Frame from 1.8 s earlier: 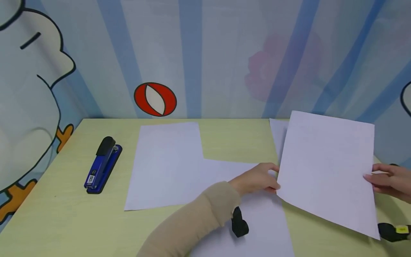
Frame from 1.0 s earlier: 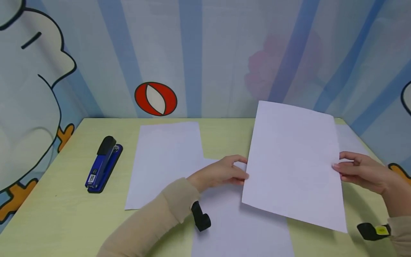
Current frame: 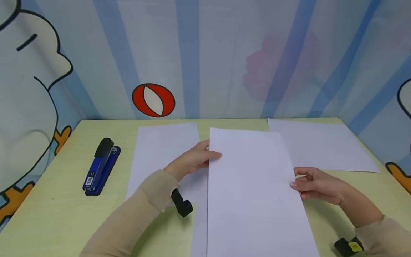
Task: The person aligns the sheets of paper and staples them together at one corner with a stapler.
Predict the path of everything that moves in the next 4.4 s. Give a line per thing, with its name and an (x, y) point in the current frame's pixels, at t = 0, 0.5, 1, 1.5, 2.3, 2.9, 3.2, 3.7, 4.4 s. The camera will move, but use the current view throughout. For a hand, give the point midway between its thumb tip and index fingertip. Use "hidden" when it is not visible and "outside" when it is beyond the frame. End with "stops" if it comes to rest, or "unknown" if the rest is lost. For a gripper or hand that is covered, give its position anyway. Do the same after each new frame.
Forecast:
white sheet of paper: (254, 191) (251, 192) (246, 195) (246, 201) (240, 206) stops
left hand: (220, 148) (217, 148) (217, 151) (217, 161) (205, 159) (202, 160) (203, 159) (189, 152) (154, 142)
right hand: (287, 179) (283, 178) (281, 173) (277, 168) (269, 177) (269, 181) (271, 181) (273, 175) (259, 158)

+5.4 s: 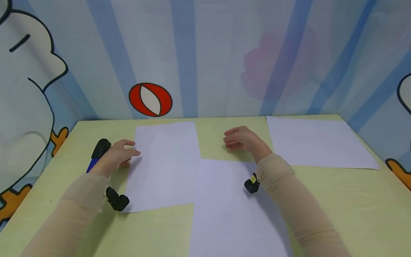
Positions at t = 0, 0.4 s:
right hand: (223, 137) (210, 138)

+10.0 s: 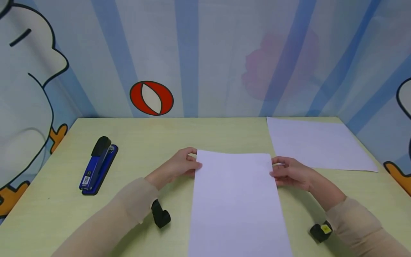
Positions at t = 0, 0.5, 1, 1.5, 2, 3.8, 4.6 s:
left hand: (202, 158) (204, 160) (203, 160) (199, 159) (202, 152) (262, 140) (273, 143)
right hand: (265, 166) (266, 169) (267, 170) (269, 168) (283, 159) (361, 155) (354, 156)

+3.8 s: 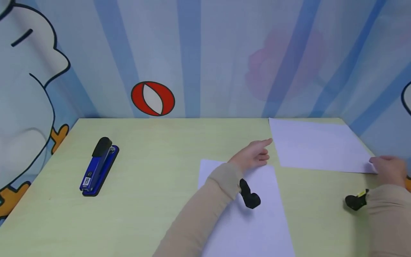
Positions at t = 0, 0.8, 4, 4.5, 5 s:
white sheet of paper: (322, 145) (322, 146) (293, 155) (284, 171) (277, 189)
left hand: (263, 141) (275, 145) (230, 148) (227, 156) (231, 164)

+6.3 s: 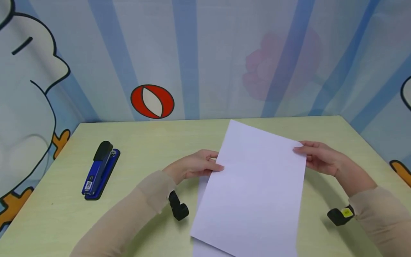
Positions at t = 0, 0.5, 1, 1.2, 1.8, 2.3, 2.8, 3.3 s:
white sheet of paper: (253, 191) (248, 188) (247, 197) (247, 201) (243, 207) stops
left hand: (224, 161) (216, 160) (213, 162) (210, 160) (207, 161) (206, 165) (203, 165) (198, 162)
right hand: (286, 146) (280, 157) (275, 162) (273, 166) (269, 175) (268, 182) (269, 184) (275, 182)

